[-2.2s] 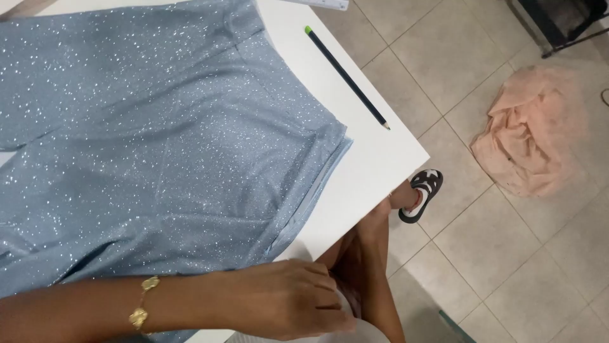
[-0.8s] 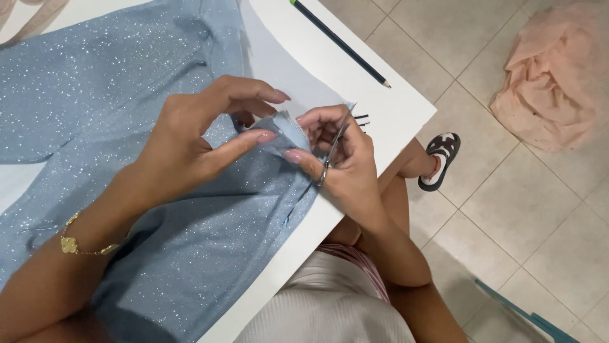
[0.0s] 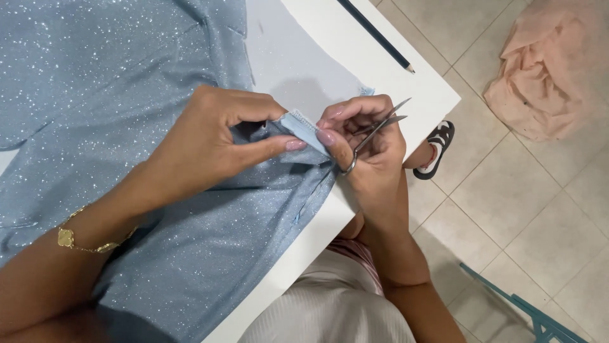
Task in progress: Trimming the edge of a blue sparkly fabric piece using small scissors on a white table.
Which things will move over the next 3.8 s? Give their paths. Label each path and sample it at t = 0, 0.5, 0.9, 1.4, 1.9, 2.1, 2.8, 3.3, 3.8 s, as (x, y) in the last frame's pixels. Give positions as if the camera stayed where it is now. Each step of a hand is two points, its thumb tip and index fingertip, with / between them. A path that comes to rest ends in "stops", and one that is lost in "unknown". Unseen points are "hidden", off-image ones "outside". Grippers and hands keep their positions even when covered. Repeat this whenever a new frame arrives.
small metal scissors: (373, 131) (361, 172) (366, 161) (373, 140) (364, 182) (335, 171) (338, 168) stops
blue sparkly fabric garment: (157, 152) (157, 150) (158, 151) (161, 149) (172, 148) (175, 150) (182, 151) stops
left hand: (304, 147)/(287, 149) (300, 138)/(287, 146) (303, 138)/(273, 151) (303, 141)/(304, 140) (309, 141)/(301, 147) (308, 140)/(289, 149) stops
right hand: (323, 131)/(341, 118) (306, 145)/(324, 138) (311, 137)/(326, 138) (314, 143)/(342, 120) (332, 221)/(341, 162) (318, 215)/(314, 185) (325, 211)/(315, 185) (331, 210)/(320, 187) (321, 205)/(320, 185)

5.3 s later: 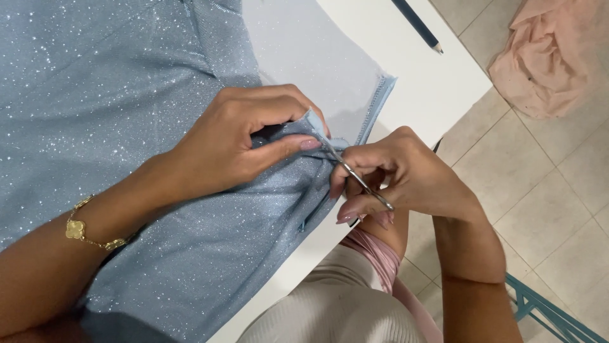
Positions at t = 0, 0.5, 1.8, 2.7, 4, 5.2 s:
small metal scissors: (352, 172) (365, 176) (311, 221) (317, 218) stops
blue sparkly fabric garment: (164, 145) (143, 156) (145, 149) (153, 153) stops
left hand: (318, 143)/(297, 147) (269, 110)/(293, 145) (284, 176)/(289, 185) (290, 174)/(279, 202) (288, 177)/(285, 196) (288, 180)/(292, 188)
right hand: (335, 219)/(340, 200) (325, 157)/(336, 155) (288, 269)/(287, 218) (299, 261)/(289, 212) (295, 267)/(289, 221) (294, 257)/(292, 217)

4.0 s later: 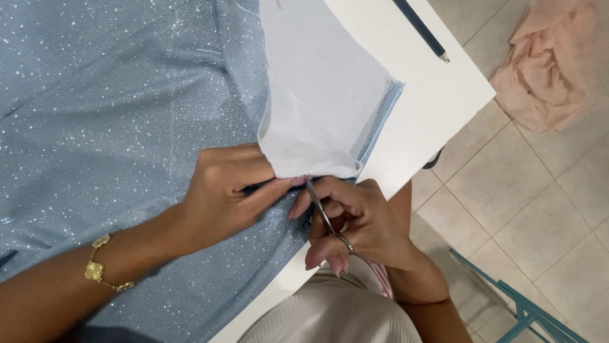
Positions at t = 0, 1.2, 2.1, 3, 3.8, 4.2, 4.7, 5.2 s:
small metal scissors: (324, 216) (328, 215) (325, 216) (325, 219) (343, 218) (332, 218) stops
left hand: (301, 174)/(297, 194) (301, 178)/(304, 186) (302, 180)/(295, 194) (301, 177)/(298, 190) (302, 181)/(306, 183) stops
right hand: (305, 263)/(299, 219) (305, 254)/(302, 215) (302, 256)/(299, 216) (305, 268)/(297, 224) (317, 259)/(314, 219) (308, 260)/(304, 222) stops

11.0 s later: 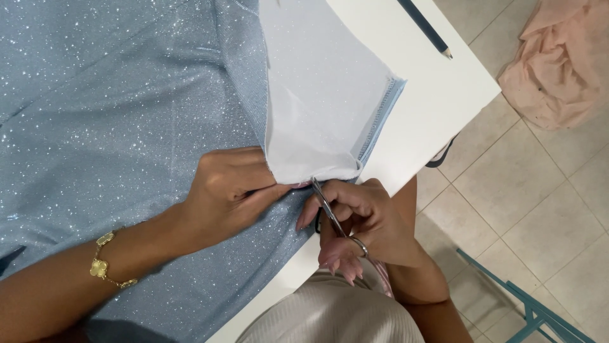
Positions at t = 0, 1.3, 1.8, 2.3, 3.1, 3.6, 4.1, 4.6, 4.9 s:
small metal scissors: (333, 217) (331, 220) (329, 220) (330, 220) (377, 224) (394, 210) (406, 207) (368, 215) (349, 227)
left hand: (296, 181)/(301, 182) (297, 185)/(297, 189) (295, 182)/(294, 187) (299, 184)/(299, 189) (302, 185)/(304, 185) (304, 189)/(312, 179) (301, 185)/(310, 173) (303, 191)/(303, 176) (302, 186)/(303, 175)
right hand: (306, 252)/(307, 226) (305, 261)/(307, 230) (305, 266)/(305, 233) (305, 264)/(305, 232) (321, 198)/(334, 181) (338, 174)/(342, 167) (344, 176)/(351, 162) (349, 174)/(348, 176) (327, 183)/(333, 186)

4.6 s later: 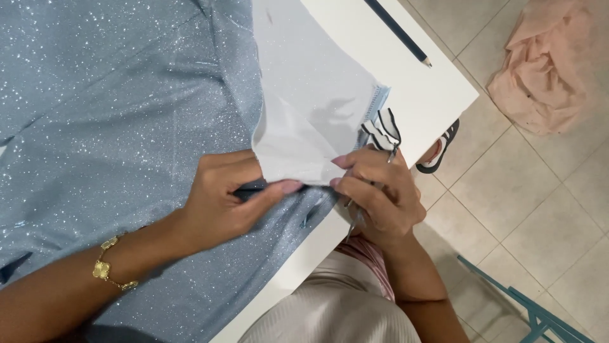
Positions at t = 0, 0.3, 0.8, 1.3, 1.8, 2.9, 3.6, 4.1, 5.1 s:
small metal scissors: (360, 212) (343, 225) (323, 223) stops
left hand: (299, 191)/(299, 177) (298, 187)/(298, 177) (294, 185)/(291, 188) (294, 184)/(290, 193) (295, 186)/(297, 189) (291, 187)/(301, 183) stops
right hand: (341, 174)/(340, 176) (322, 184)/(327, 187) (315, 272)/(301, 218) (319, 264)/(302, 214) (316, 261)/(301, 211) (311, 267)/(301, 222) (311, 261)/(306, 216) (308, 266)/(300, 223) (308, 265)/(303, 224)

